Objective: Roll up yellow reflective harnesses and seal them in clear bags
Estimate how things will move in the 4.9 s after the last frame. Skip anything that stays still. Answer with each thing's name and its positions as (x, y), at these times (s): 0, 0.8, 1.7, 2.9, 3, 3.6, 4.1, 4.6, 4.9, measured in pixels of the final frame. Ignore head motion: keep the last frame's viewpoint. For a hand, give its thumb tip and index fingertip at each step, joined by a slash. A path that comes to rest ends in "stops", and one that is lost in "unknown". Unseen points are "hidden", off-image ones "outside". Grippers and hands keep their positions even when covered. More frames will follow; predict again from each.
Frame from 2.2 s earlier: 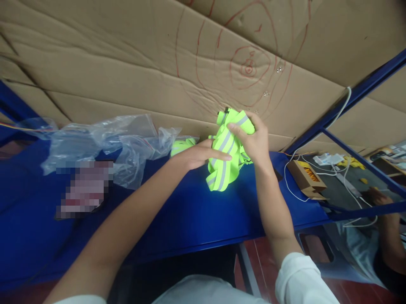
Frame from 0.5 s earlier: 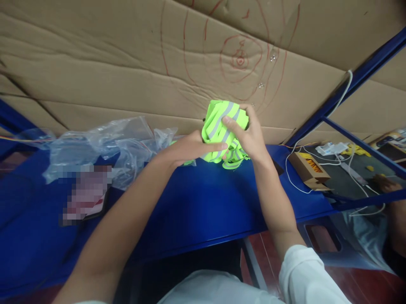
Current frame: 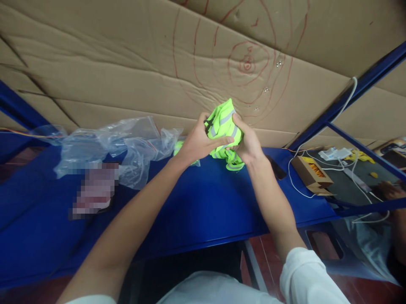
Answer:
yellow reflective harness: (224, 125) (209, 129) (234, 126) (225, 187) (228, 184) (219, 177) (214, 178) (205, 182) (209, 180)
clear plastic zip bag: (136, 164) (136, 164) (134, 170) (191, 180) (192, 180) (191, 178) (175, 180) (179, 179) (167, 179)
left hand: (233, 140)/(217, 121) (211, 113)/(201, 122) (154, 161)/(138, 141) (206, 201)/(217, 170) (207, 199)/(215, 169) (203, 189)/(209, 162) (198, 191)/(205, 164) (200, 192)/(204, 167) (202, 193)/(209, 167)
right hand: (232, 113)/(219, 120) (203, 140)/(208, 117) (231, 122)/(232, 113) (221, 185)/(216, 181) (221, 177)/(218, 176) (221, 166)/(214, 167) (214, 171)/(213, 167) (202, 193)/(203, 170) (201, 187)/(207, 166)

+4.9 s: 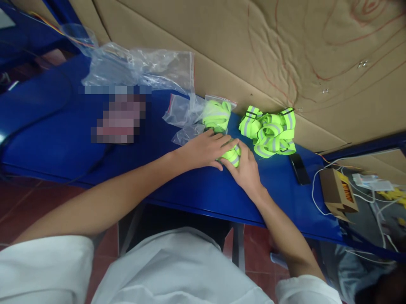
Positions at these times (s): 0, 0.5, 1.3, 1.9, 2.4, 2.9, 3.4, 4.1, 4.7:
yellow reflective harness: (232, 155) (230, 149) (230, 155) (232, 155) (228, 160) (225, 162) (220, 164) (218, 167) (225, 164)
clear plastic zip bag: (190, 137) (198, 137) (207, 143) (213, 146) (206, 147) (196, 149) (187, 159) (189, 164) (188, 158)
left hand: (218, 165)/(237, 142) (217, 155)/(231, 137) (222, 160)/(236, 142) (224, 160)/(236, 145) (219, 167)/(235, 138) (215, 168)/(229, 141) (224, 158)/(230, 144) (230, 163)/(233, 152) (213, 178)/(234, 145)
right hand: (222, 159)/(234, 139) (222, 157)/(235, 137) (226, 158)/(231, 145) (229, 157)/(233, 146) (233, 163)/(229, 148) (219, 177)/(222, 152) (215, 179)/(214, 157) (215, 185)/(211, 166) (221, 173)/(223, 152)

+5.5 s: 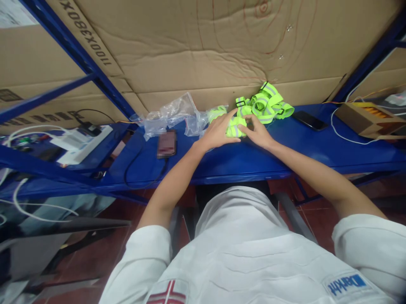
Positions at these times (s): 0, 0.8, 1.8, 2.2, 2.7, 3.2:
yellow reflective harness: (235, 127) (240, 128) (227, 145) (227, 142) stops
clear plastic zip bag: (217, 135) (232, 134) (227, 146) (227, 142) (230, 141) (230, 141)
left hand: (239, 142)/(238, 111) (234, 141)/(247, 117) (216, 128)/(217, 104) (155, 141)/(161, 139) (180, 173)/(185, 162) (172, 192)/(172, 199)
right hand: (237, 128)/(240, 118) (237, 122)/(240, 122) (233, 129)/(227, 133) (232, 127)/(231, 134) (243, 127)/(243, 135) (272, 200)/(267, 199)

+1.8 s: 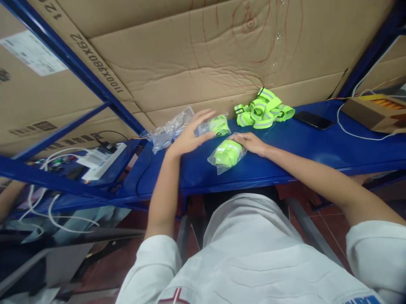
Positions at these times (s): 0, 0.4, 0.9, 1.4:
left hand: (214, 138)/(214, 115) (161, 154)/(167, 151) (183, 183)/(188, 173) (178, 202)/(178, 209)
right hand: (232, 136)/(228, 141) (232, 134)/(232, 141) (242, 133)/(244, 141) (279, 206)/(274, 205)

